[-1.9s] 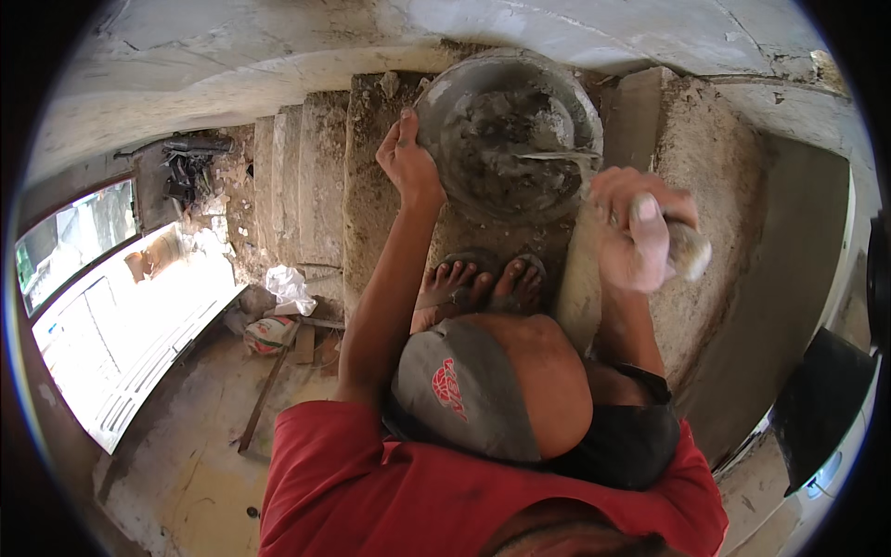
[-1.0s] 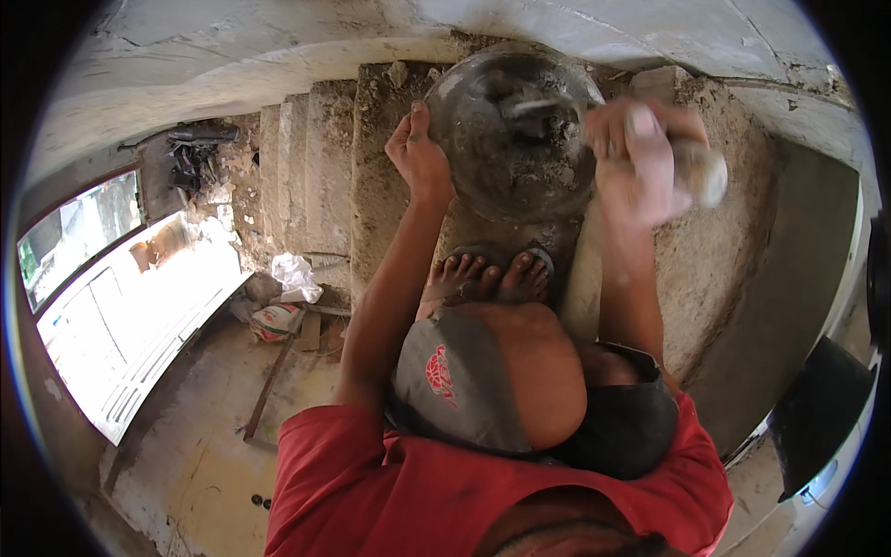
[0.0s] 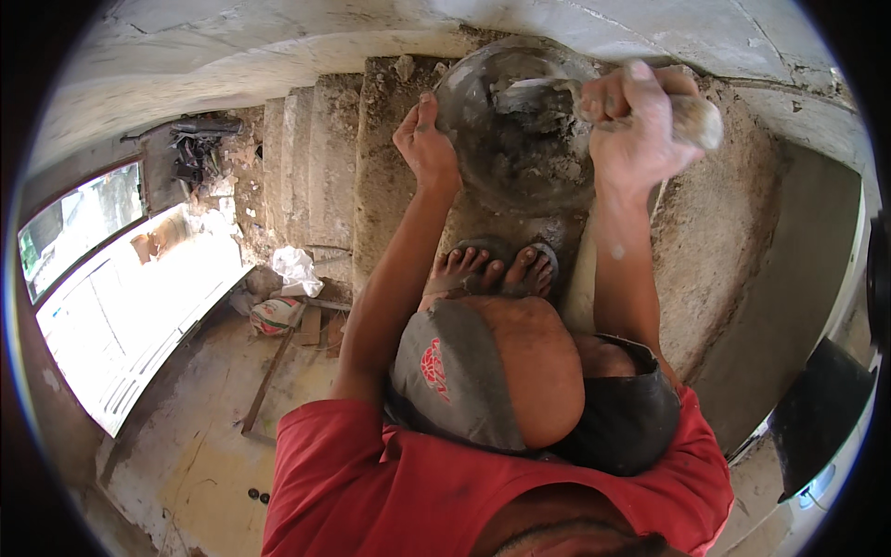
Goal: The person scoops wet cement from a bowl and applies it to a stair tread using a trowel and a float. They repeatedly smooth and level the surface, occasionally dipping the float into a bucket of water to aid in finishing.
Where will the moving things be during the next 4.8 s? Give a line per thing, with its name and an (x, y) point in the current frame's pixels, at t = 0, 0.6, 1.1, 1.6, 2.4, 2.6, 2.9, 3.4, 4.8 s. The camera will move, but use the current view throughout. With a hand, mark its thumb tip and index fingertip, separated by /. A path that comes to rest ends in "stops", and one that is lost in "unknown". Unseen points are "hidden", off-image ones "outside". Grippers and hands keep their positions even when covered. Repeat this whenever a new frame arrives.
pointed steel trowel with wooden handle: (546, 89) (508, 104) (563, 138) (540, 85) (601, 129) (613, 170) (571, 143) (568, 163) (690, 327)
left hand: (422, 94)/(445, 115) (423, 94)/(445, 112) (422, 94)/(447, 111) (422, 95)/(443, 115) (433, 115)/(423, 99) (379, 62)/(370, 48) (739, 144)/(734, 102) (642, 14)/outside outside
right hand: (631, 68)/(635, 94) (535, 85)/(543, 100) (637, 174)/(637, 176) (589, 29)/(594, 54) (631, 164)/(643, 147) (623, 232)/(605, 199) (567, 200)/(580, 187) (565, 243)/(572, 221) (669, 378)/(680, 365)

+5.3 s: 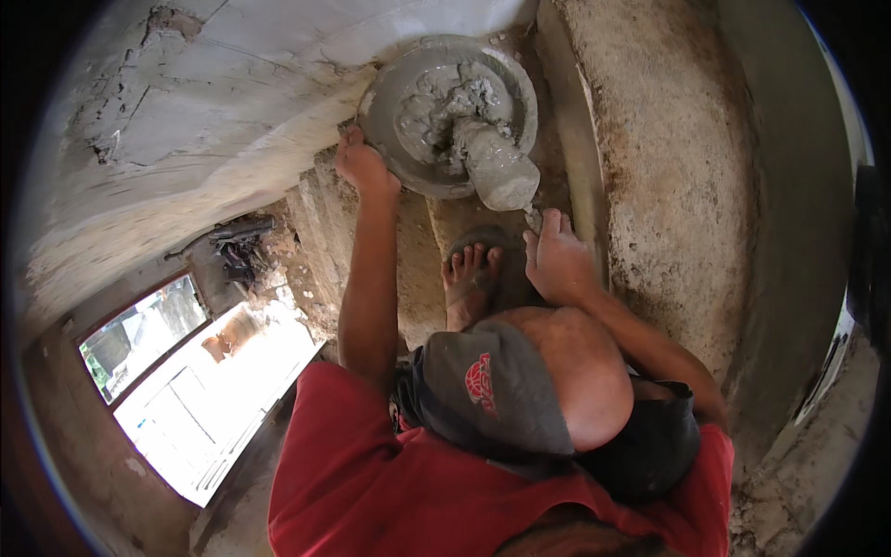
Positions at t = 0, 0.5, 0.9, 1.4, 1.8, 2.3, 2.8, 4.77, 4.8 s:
pointed steel trowel with wooden handle: (504, 173) (541, 237) (723, 323) (739, 363) (722, 379) (750, 417) (728, 391) (780, 442) (787, 457)
left hand: (355, 129)/(361, 118) (345, 131)/(355, 124) (542, 91)/(530, 43) (714, 262)/(739, 240) (705, 246)/(731, 227) (719, 257)/(754, 247) (712, 254)/(744, 243) (832, 340)/(832, 349) (830, 343)/(830, 352)
right hand: (529, 238)/(547, 223) (557, 309)/(575, 293) (704, 366)/(709, 360) (712, 403)/(708, 409) (698, 408)/(701, 415) (722, 434)/(720, 443) (702, 425)/(702, 427) (755, 487)/(750, 491) (756, 494)/(750, 498)

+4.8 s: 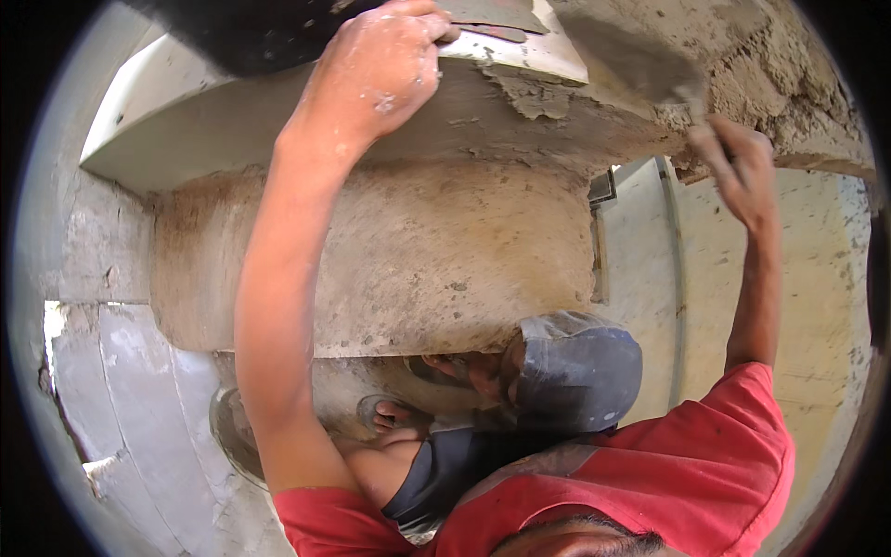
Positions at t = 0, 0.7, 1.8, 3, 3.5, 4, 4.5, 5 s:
pointed steel trowel with wooden handle: (647, 65) (556, 56) (532, 138) (548, 150) (566, 180) (616, 114) (502, 121) (623, 117)
left hand: (428, 45)/(454, 30) (414, 37)/(450, 25) (408, 38)/(447, 19) (411, 34)/(446, 19) (406, 36)/(445, 22) (401, 38)/(441, 21) (405, 35)/(448, 19) (411, 37)/(445, 23)
right hand: (696, 130)/(706, 129) (646, 54)/(678, 48) (566, 167)/(586, 168) (585, 169)/(604, 169) (597, 215)/(618, 213) (636, 155)/(650, 160) (527, 167)/(554, 157) (608, 181)/(591, 198)

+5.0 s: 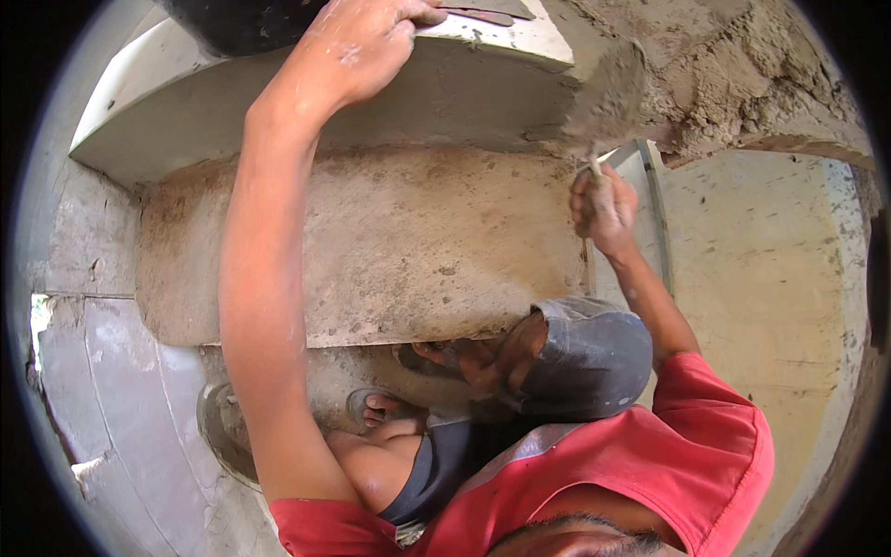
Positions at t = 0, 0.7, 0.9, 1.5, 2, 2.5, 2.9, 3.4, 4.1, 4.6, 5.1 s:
pointed steel trowel with wooden handle: (608, 104) (495, 148) (410, 158) (338, 201) (334, 212) (353, 203) (385, 180) (404, 172) (401, 135) (403, 229) (315, 125)
cement-covered red plastic scraper (float): (487, 7) (487, 7) (487, 7) (487, 7) (496, 1) (471, 7) outside (494, 0) (327, 206) (298, 188) (276, 196)
left hand: (403, 22)/(435, 11) (396, 14)/(441, 4) (259, 43)/outside (266, 243)/(250, 197) (497, 23)/outside (494, 18)/outside (494, 13)/(457, 4) outside (263, 200)/(279, 193) (235, 186)/(246, 177) (228, 205)/(241, 183)
right hand: (595, 166)/(578, 185) (523, 190)/(544, 182) (455, 199)/(475, 179) (369, 222)/(382, 195) (373, 243)/(392, 216) (383, 241)/(399, 212) (414, 216)/(432, 191) (439, 217)/(455, 201) (391, 224)/(413, 253) (409, 236)/(429, 262) (347, 204)/(351, 164)

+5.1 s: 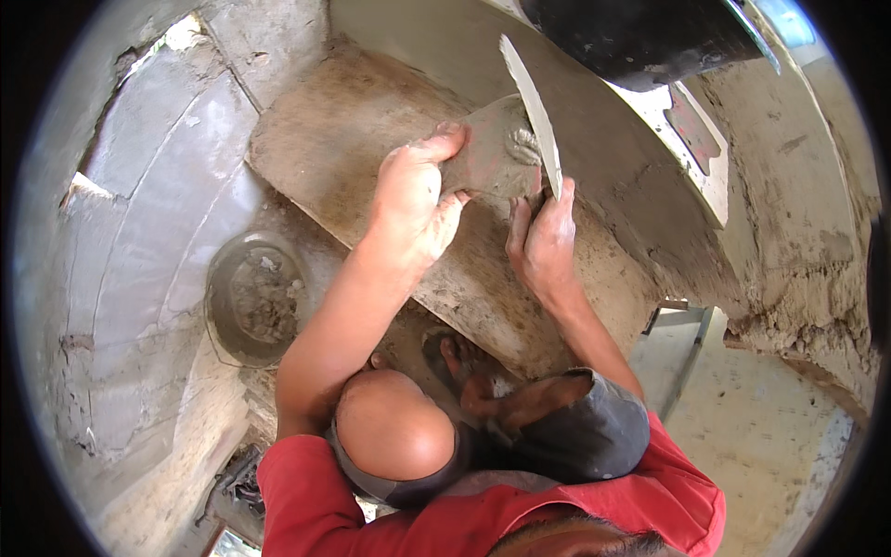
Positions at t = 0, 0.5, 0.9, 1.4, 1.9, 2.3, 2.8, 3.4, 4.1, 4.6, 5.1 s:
pointed steel trowel with wooden handle: (540, 128) (545, 207) (539, 224) (512, 190) (542, 164) (562, 180) (542, 145) (560, 167) (562, 138) (583, 153) (549, 214)
cement-covered red plastic scraper (float): (490, 150) (450, 137) (434, 145) (431, 174) (427, 196) (409, 205) (415, 204) (416, 207) (408, 209) (411, 202) (400, 158)
left hand: (453, 122)/(470, 117) (414, 110)/(416, 107) (410, 132)/(409, 124) (420, 152)/(414, 143) (399, 182)/(399, 176) (382, 191)/(383, 190) (390, 190)/(393, 190) (392, 196)/(393, 191) (383, 198)/(384, 193) (393, 180)/(398, 173) (374, 133)/(379, 129)
right hand: (515, 200)/(544, 176) (561, 256)/(574, 233) (573, 270)/(583, 248) (544, 235)/(554, 215) (554, 218)/(574, 218) (570, 235)/(586, 230) (558, 196)/(578, 197) (585, 220)/(597, 230) (575, 188)/(595, 187) (592, 209)/(579, 226) (564, 279)/(576, 261)

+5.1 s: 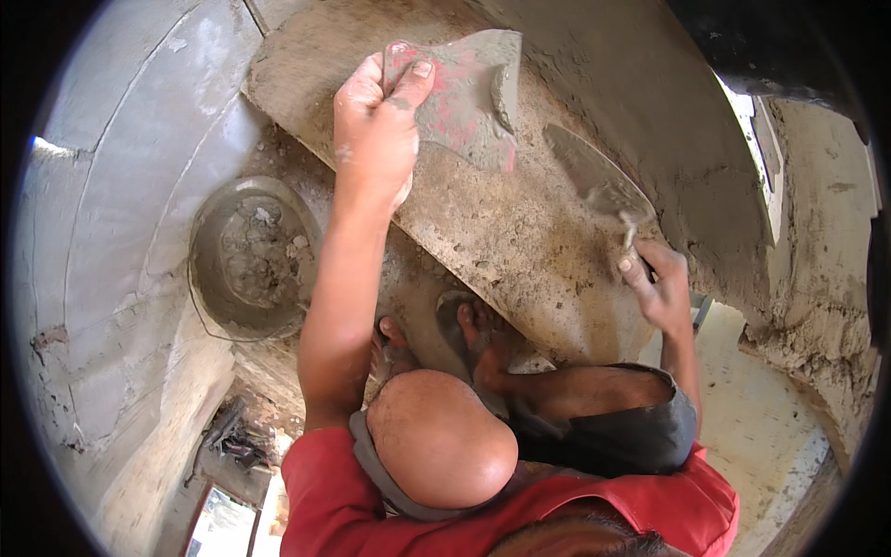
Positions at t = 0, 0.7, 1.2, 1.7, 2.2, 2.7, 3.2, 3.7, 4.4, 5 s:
pointed steel trowel with wooden handle: (606, 188) (574, 94) (566, 87) (599, 113) (566, 132) (249, 263) (247, 255) (452, 101) (571, 71) (572, 54)
cement-covered red plastic scraper (float): (464, 97) (459, 119) (468, 100) (453, 104) (357, 207) (215, 346) (204, 341) (331, 102) (476, 49) (461, 43)
left hand: (428, 60)/(434, 57) (428, 102)/(423, 95) (433, 80)/(429, 85) (420, 88)/(417, 93) (313, 207)/(306, 190) (198, 367)/(201, 362) (193, 360)/(190, 355) (301, 128)/(299, 111) (455, 55)/(454, 53) (435, 49)/(441, 36)
right hand: (616, 263)/(626, 244) (593, 144)/(609, 148) (584, 141)/(603, 152) (603, 173)/(620, 174) (609, 185)/(614, 162) (286, 237)/(285, 225) (288, 246)/(284, 219) (504, 165)/(517, 136) (590, 131)/(594, 156) (586, 104)/(588, 133)

